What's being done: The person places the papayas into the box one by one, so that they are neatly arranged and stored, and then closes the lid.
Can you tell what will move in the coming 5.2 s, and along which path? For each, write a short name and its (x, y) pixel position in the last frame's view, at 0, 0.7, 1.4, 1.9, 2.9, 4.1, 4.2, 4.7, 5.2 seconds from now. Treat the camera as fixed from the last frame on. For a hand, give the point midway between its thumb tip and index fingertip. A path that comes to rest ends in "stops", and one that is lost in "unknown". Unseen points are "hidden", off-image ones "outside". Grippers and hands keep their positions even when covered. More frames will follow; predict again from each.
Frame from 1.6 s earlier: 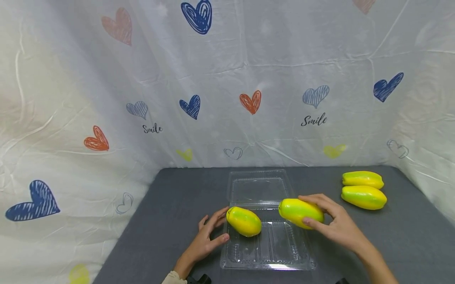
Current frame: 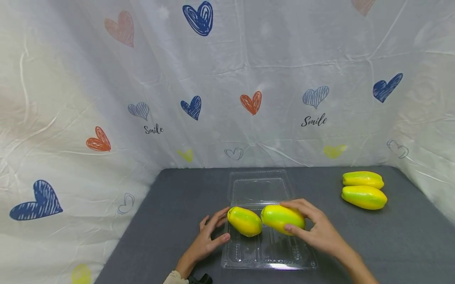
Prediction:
yellow-green papaya: (283, 219) (270, 226) (260, 231) (256, 234) (249, 242) (249, 249) stops
right hand: (281, 216) (267, 223) (256, 228) (252, 231) (246, 241) (246, 248) (246, 248) (246, 247) (252, 242)

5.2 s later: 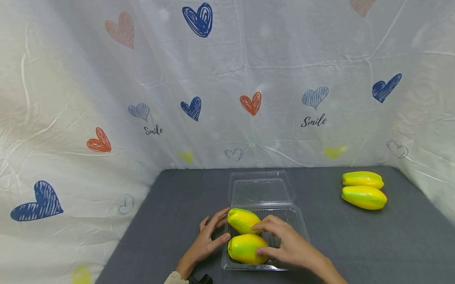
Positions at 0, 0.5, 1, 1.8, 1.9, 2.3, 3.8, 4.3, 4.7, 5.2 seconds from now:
right hand: (252, 242) (256, 235) (265, 227) (295, 209) (299, 207) (307, 202) (356, 191) (364, 191) stops

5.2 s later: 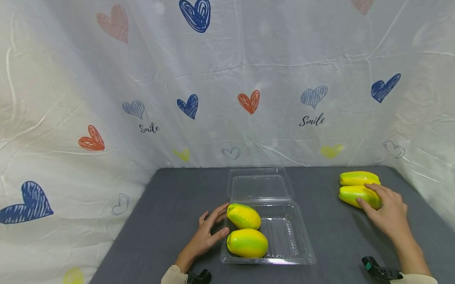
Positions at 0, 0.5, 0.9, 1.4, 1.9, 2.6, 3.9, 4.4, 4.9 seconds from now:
yellow-green papaya: (360, 197) (361, 197) (361, 198) (360, 199) (361, 200) (359, 200) (356, 196) (351, 195) (348, 193)
right hand: (361, 192) (360, 193) (362, 194) (361, 195) (362, 194) (358, 196) (354, 193) (349, 191) (346, 191)

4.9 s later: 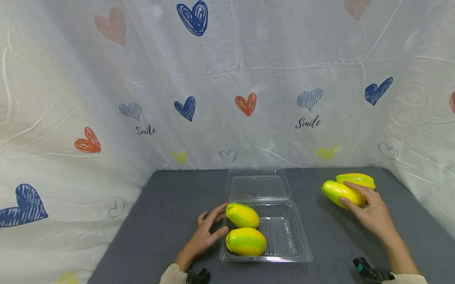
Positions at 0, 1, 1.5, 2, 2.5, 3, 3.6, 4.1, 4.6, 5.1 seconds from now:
yellow-green papaya: (343, 194) (329, 194) (320, 196) (314, 196) (309, 197) (303, 199) (297, 201) (293, 202) (287, 206) (282, 209)
right hand: (342, 191) (326, 193) (318, 194) (313, 195) (309, 196) (303, 197) (297, 200) (294, 202) (287, 205) (283, 208)

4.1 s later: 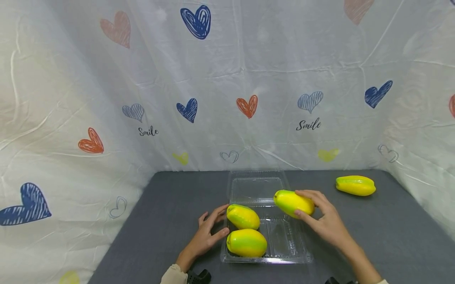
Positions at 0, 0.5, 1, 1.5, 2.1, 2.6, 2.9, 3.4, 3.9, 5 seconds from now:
yellow-green papaya: (294, 204) (287, 207) (283, 210) (277, 216) (275, 219) stops
right hand: (295, 203) (287, 206) (284, 209) (276, 215) (273, 218) (274, 218) (274, 217) (274, 217) (274, 217) (275, 222)

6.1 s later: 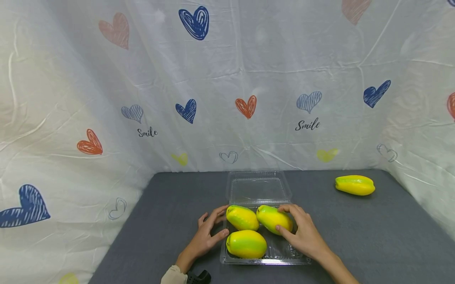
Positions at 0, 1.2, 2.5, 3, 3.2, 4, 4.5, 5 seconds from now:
right hand: (275, 220) (279, 213) (300, 206) (313, 202) (317, 200) (341, 193) (348, 189) (354, 183)

